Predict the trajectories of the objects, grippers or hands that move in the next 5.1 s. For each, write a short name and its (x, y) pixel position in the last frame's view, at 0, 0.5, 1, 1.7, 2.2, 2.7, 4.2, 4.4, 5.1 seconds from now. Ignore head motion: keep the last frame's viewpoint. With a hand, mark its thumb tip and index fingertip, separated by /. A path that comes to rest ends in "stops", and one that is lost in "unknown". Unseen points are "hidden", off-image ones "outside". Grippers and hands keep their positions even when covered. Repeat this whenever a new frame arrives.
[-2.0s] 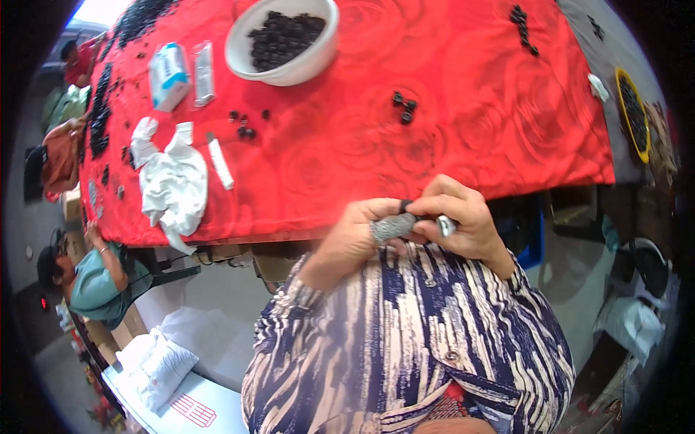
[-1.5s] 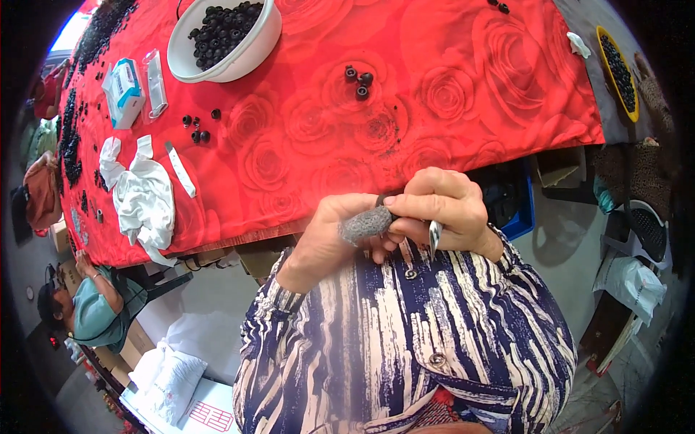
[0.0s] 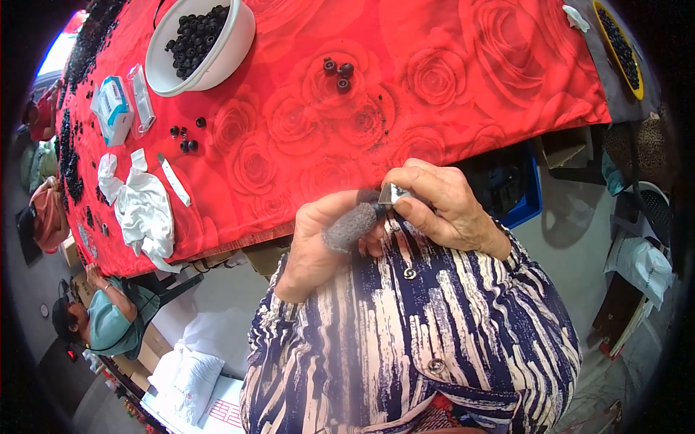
small utility knife with taped handle: (396, 195) (395, 197) (395, 197) (396, 185) (396, 189) (401, 206) (409, 124) (405, 127) (399, 168)
small black rubber ring: (379, 209) (381, 211) (381, 211) (375, 198) (378, 202) (376, 192) hidden hidden hidden
small black rubber ring: (346, 69) (346, 69) (346, 69) (346, 69) (346, 69) (346, 69) (346, 69) (346, 69) (367, 161)
left hand: (363, 217)/(377, 195) (364, 215)/(379, 196) (366, 217)/(380, 197) (358, 207)/(373, 190) (361, 208)/(377, 190) (360, 197)/(376, 188) (322, 96)/(309, 90) (351, 87)/(325, 79) (342, 158)/(355, 148)
right hand: (396, 205)/(390, 186) (395, 208)/(390, 190) (395, 208)/(391, 190) (397, 196)/(394, 179) (395, 202)/(392, 183) (396, 224)/(394, 200) (398, 117)/(406, 108) (398, 123)/(405, 110) (381, 181)/(378, 149)

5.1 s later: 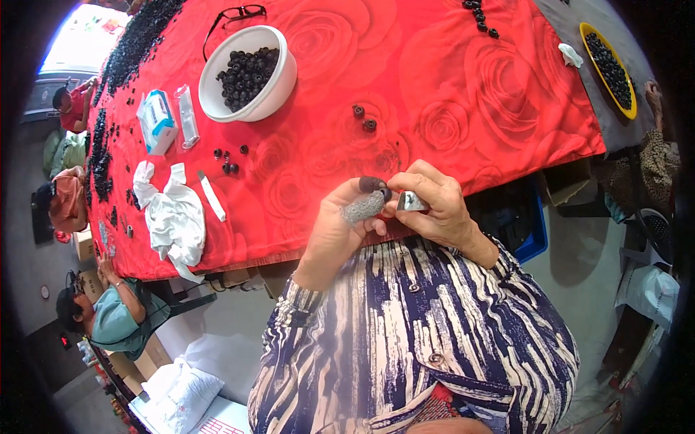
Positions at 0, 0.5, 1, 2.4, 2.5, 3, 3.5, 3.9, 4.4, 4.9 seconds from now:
small utility knife with taped handle: (410, 202) (418, 243) (426, 265) (408, 221) (409, 222) (407, 224) (418, 210) (418, 241) (433, 257) (416, 253)
small black rubber ring: (386, 194) (392, 236) hidden (393, 230) (394, 230) (395, 231) (389, 219) (393, 231) (399, 236) (381, 213)
left hand: (366, 191)/(377, 184) (385, 234)/(396, 230) (383, 236)/(397, 232) (382, 242)/(389, 220) (383, 242)/(391, 220) (383, 238)/(393, 222) (383, 234)/(383, 214) (373, 226)/(383, 219) (385, 236)/(398, 233) (366, 221)/(381, 211)
right hand: (396, 213)/(394, 185) (401, 248)/(395, 227) (401, 245)/(393, 225) (409, 230)/(404, 212) (411, 230)/(405, 213) (407, 232)/(406, 217) (406, 224)/(403, 208) (392, 248)/(392, 225) stops

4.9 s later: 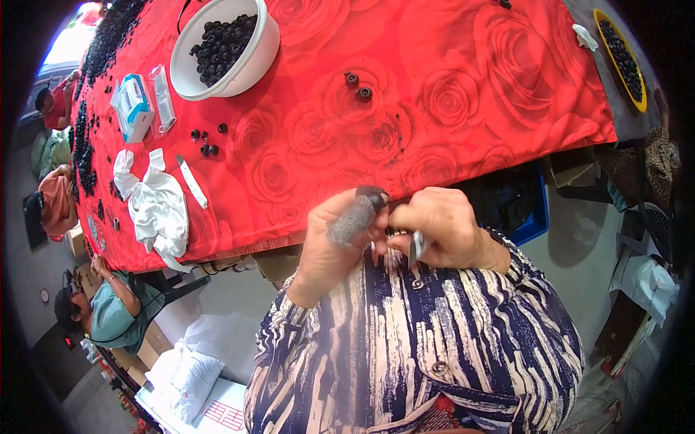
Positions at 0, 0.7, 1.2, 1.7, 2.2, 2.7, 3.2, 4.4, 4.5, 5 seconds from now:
small utility knife with taped handle: (418, 245) (400, 204) (401, 211) (404, 199) (402, 203) (401, 213) (426, 162) (418, 135) (420, 133) (424, 134)
small black rubber ring: (378, 201) (385, 216) (387, 224) (386, 212) (388, 215) (384, 206) (283, 140) hidden hidden hidden
left hand: (360, 208)/(377, 195) (370, 220)/(385, 201) (369, 217)/(383, 201) (364, 214)/(381, 203) (369, 220)/(383, 204) (366, 200)/(385, 209) (266, 146)/(278, 137) (373, 101)/(363, 87) stops
right hand: (394, 240)/(396, 216) (401, 213)/(396, 199) (400, 223)/(397, 205) (405, 206)/(403, 190) (401, 215)/(401, 198) (395, 224)/(390, 194) (404, 150)/(412, 142) (409, 132)/(411, 119) (411, 129)/(414, 118) (415, 129)/(415, 116)

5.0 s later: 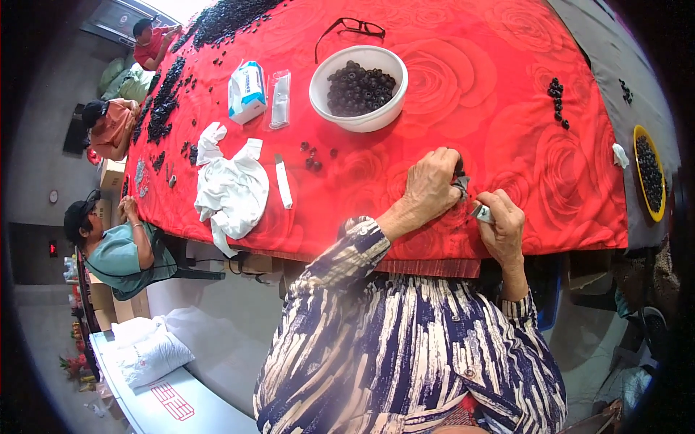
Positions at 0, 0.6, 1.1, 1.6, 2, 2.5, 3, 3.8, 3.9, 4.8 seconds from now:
small utility knife with taped handle: (482, 214) (479, 257) (463, 269) (460, 294) (458, 297) (454, 260) (454, 266) (466, 264) (464, 264) (463, 278)
small black rubber ring: hidden (454, 248) (441, 257) (440, 267) (435, 259) (442, 266) (444, 271) (442, 262) (445, 264) (447, 267)
left hand: (456, 179)/(452, 168) (446, 248)/(455, 253) (431, 252)/(437, 262) (429, 269)/(441, 267) (426, 262)/(439, 256) (430, 269)/(442, 260) (431, 270)/(441, 264) (430, 264)/(437, 257) stops
right hand: (476, 208)/(480, 199) (453, 261)/(453, 243) (438, 270)/(440, 254) (437, 278)/(441, 261) (439, 282)/(445, 269) (455, 268)/(452, 254) (454, 273)/(453, 262) (452, 274)/(454, 258) (447, 273)/(449, 253) (441, 277)/(446, 260)

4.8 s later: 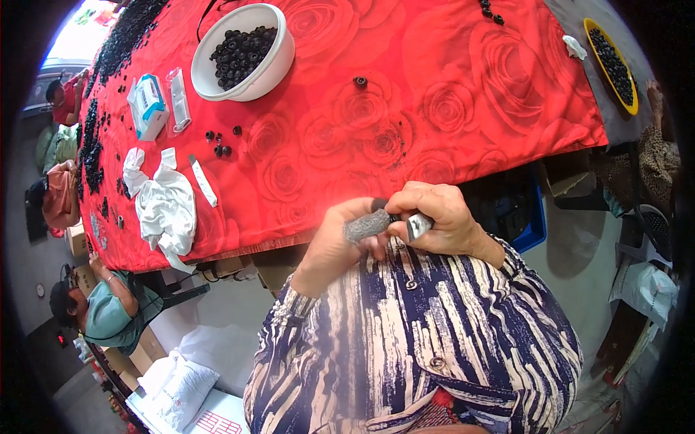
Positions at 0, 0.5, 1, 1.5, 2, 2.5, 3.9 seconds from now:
small utility knife with taped handle: (418, 226) (424, 233) (422, 240) (418, 216) (402, 207) hidden (407, 225)
small black rubber ring: (394, 218) (398, 226) (392, 221) (383, 210) (390, 219) (391, 219) (379, 195)
left hand: (378, 216)/(386, 206) (387, 218)/(396, 225) (380, 220)/(393, 221) (371, 216)/(383, 201) (374, 222)/(387, 206) (377, 221)/(391, 208) (355, 194)/(374, 195)
right hand: (391, 231)/(391, 210) (395, 243)/(390, 214) (392, 235)/(391, 212) (398, 229)/(397, 209) (403, 217)/(401, 204) unknown

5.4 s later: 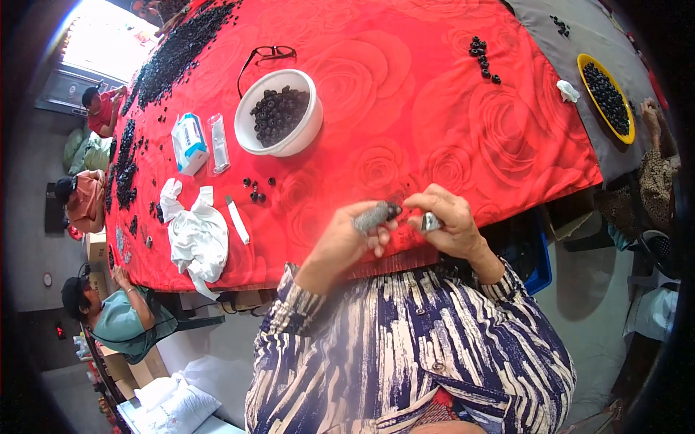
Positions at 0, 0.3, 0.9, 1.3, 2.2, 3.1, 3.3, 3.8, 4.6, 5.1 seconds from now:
small utility knife with taped handle: (430, 222) (418, 254) (426, 277) (422, 274) (409, 271) (406, 248) (407, 249) (410, 254) (423, 233) (429, 262)
small black rubber ring: (394, 210) (396, 246) (399, 261) (398, 260) (379, 246) (395, 255) (396, 258) (398, 260) hidden hidden
left hand: (379, 204)/(392, 210) (385, 242)/(397, 246) (389, 259)/(400, 264) (386, 257)/(397, 264) (372, 255)/(383, 245) (383, 260)/(393, 248) (384, 261)/(395, 250) (388, 262)/(400, 253) (392, 255)/(390, 238) (397, 252)/(404, 250)
right hand: (412, 217)/(412, 202) (404, 259)/(396, 238) (401, 272)/(398, 253) (399, 274)/(397, 254) (396, 271)/(394, 259) (409, 254)/(403, 241) (409, 257)/(405, 245) (410, 263)/(408, 251) (414, 245)/(406, 234) (406, 267)/(406, 249)

